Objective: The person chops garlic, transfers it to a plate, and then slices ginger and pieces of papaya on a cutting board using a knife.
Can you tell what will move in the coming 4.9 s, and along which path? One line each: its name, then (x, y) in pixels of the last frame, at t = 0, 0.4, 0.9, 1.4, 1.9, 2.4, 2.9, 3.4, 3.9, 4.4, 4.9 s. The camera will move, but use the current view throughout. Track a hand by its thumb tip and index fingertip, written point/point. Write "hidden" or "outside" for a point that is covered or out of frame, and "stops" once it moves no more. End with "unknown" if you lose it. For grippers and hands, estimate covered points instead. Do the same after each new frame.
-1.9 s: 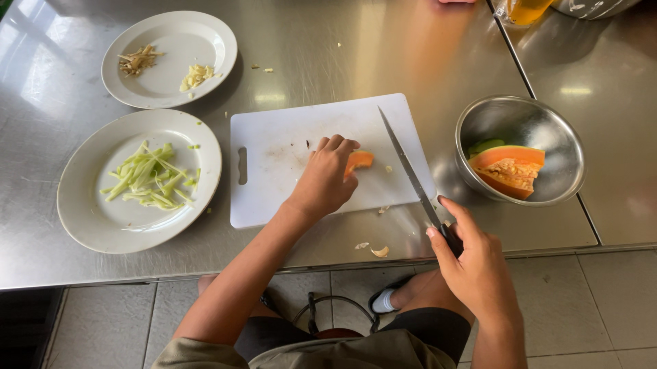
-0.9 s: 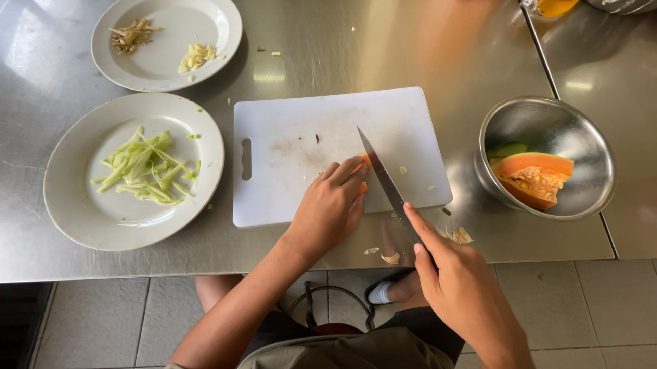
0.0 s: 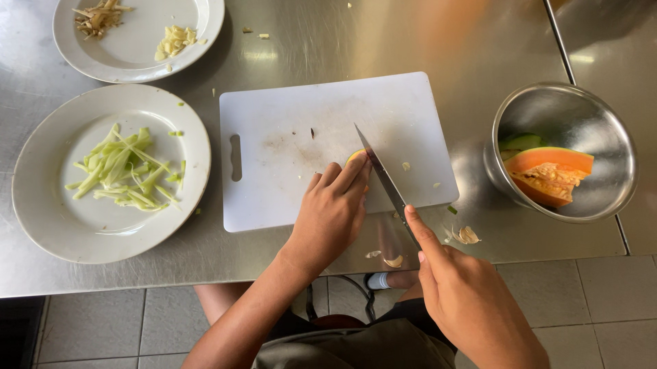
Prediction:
large kitchen knife with black handle: (388, 186) (421, 194) (434, 170) (363, 200) (333, 230) (323, 228) (319, 228) (311, 230) (308, 238) (303, 240) (300, 246)
small papaya slice: (357, 161) (360, 173) (367, 184) (344, 204) (354, 193) (354, 191) (352, 193) (352, 196) (348, 198) (347, 203) (347, 204)
left hand: (359, 197)/(366, 160) (349, 188)/(349, 148) (368, 201)/(372, 170) (334, 200)/(348, 183) (343, 192)/(354, 166) (344, 184)/(359, 168) (344, 185)/(359, 170) (348, 195)/(358, 173) (350, 201)/(358, 175) (348, 209)/(356, 174) (341, 196)/(364, 207)
right hand: (423, 261)/(411, 202) (443, 262)/(445, 210) (443, 231)/(445, 192) (401, 263)/(416, 219) (378, 267)/(387, 227) (374, 256)/(374, 217) (370, 259)/(370, 216) (368, 263)/(371, 216) (365, 272)/(374, 220) (362, 279)/(376, 231) (359, 274)/(370, 220)

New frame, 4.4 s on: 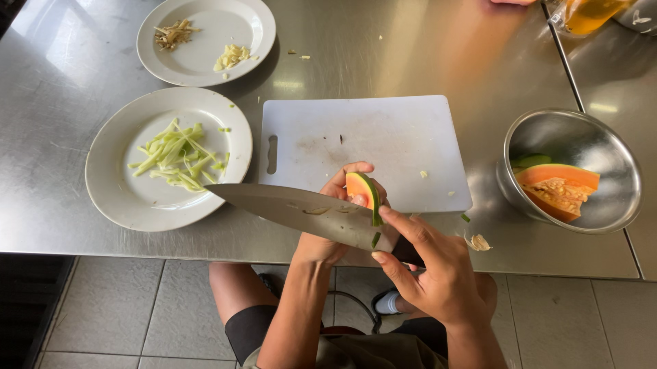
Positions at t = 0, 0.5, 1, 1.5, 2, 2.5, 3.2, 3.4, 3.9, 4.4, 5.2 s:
large kitchen knife with black handle: (323, 216) (319, 226) (321, 230) (329, 225) (369, 170) (394, 185) (331, 229) (329, 229) (320, 233) (315, 229) (310, 217)
small papaya slice: (362, 193) (362, 196) (364, 198) (367, 201) (341, 186) (352, 190) (367, 198) (369, 199) (367, 201) (364, 201) (358, 197)
thin yellow-green papaya peel strip: hidden hidden hidden (393, 233) (418, 177) (417, 188) (416, 202) stops
left hand: (363, 196)/(371, 170) (357, 188)/(377, 200) (358, 199)/(377, 206) (367, 225)/(376, 217) (335, 177)/(354, 177) (346, 181)/(361, 189) (355, 185)/(379, 206) (354, 184)/(379, 206) (354, 186)/(375, 210) (352, 187)/(368, 213) (346, 185)/(361, 204)
right hand: (372, 257)/(387, 211) (369, 257)/(382, 205) (372, 265)/(387, 209) (384, 261)/(395, 211) (402, 214)/(423, 177) (428, 231)/(450, 197) (383, 263)/(393, 214) (380, 263)/(392, 214) (373, 269)/(383, 217) (365, 262)/(378, 218) (358, 255)/(369, 206)

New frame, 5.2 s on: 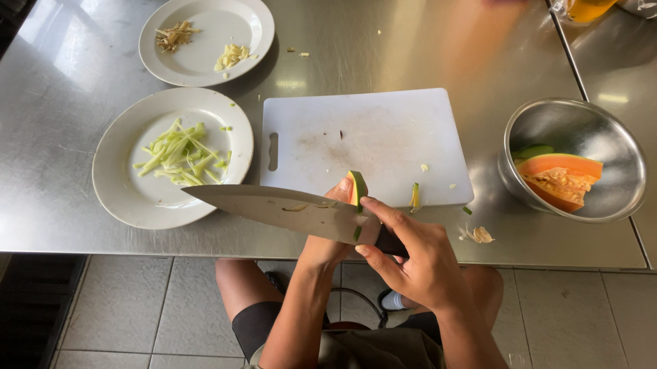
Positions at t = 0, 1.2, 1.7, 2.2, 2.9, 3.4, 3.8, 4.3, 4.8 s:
large kitchen knife with black handle: (308, 213) (307, 205) (331, 195) (349, 195) (326, 224) (323, 227) (317, 227) (309, 221) (309, 213)
small papaya slice: (356, 192) (354, 196) (343, 211) (334, 211) (362, 196) (367, 201) (364, 202) (359, 202) (358, 200)
left hand: (344, 180)/(359, 198) (344, 199)/(360, 202) (338, 194)/(355, 204) (325, 181)/(343, 196) (348, 181)/(362, 209) (354, 187)/(369, 217) (352, 189)/(362, 219) (347, 190)/(361, 220) (352, 200)/(360, 220)
right hand: (357, 249)/(367, 200) (359, 244)/(368, 197) (380, 239)/(393, 207) (394, 247)/(399, 223) (377, 255)/(383, 210) (372, 260)/(383, 204) (368, 259)/(379, 206) (360, 258)/(376, 204) (358, 252)/(373, 207)

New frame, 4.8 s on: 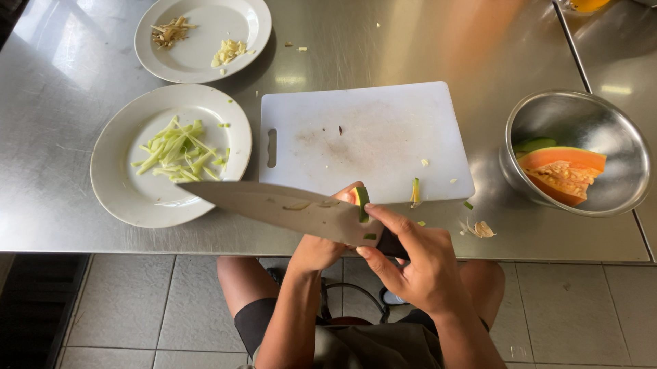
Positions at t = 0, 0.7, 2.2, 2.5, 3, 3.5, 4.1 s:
large kitchen knife with black handle: (308, 212) (305, 219) (296, 222) (315, 197) (387, 176) (335, 240) (323, 238)
small papaya slice: (358, 198) (353, 206) (342, 250) (347, 241) (340, 212) (360, 201) (365, 203)
wide dark green papaya peel strip: hidden hidden (363, 232) (378, 220) (433, 208) (449, 222) (449, 222)
left hand: (351, 198)/(360, 218) (349, 206)/(349, 227) (351, 236)/(358, 229) (342, 218)/(355, 224) (329, 190)/(346, 216) (346, 182)/(370, 208) (351, 187)/(376, 216)
right hand: (358, 250)/(373, 206) (357, 255)/(366, 204) (356, 257)/(361, 210) (366, 239)/(370, 200) (419, 224)/(432, 188) (386, 271)/(394, 215) (371, 267)/(380, 209)

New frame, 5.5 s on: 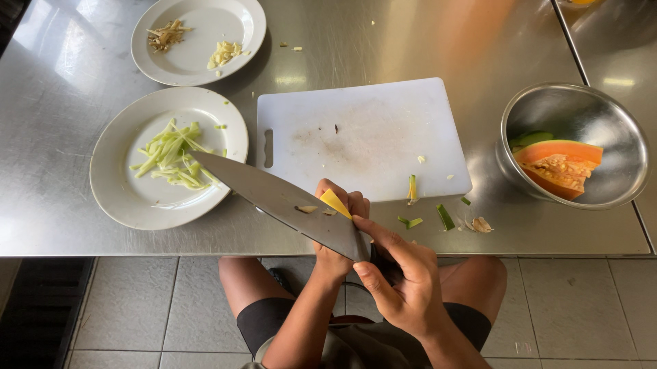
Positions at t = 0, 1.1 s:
large kitchen knife with black handle: (306, 214) (348, 196)
small papaya slice: (335, 203) (344, 220)
left hand: (350, 210)/(341, 214) (331, 191)/(357, 207)
right hand: (355, 262)/(360, 218) (395, 238)/(401, 196)

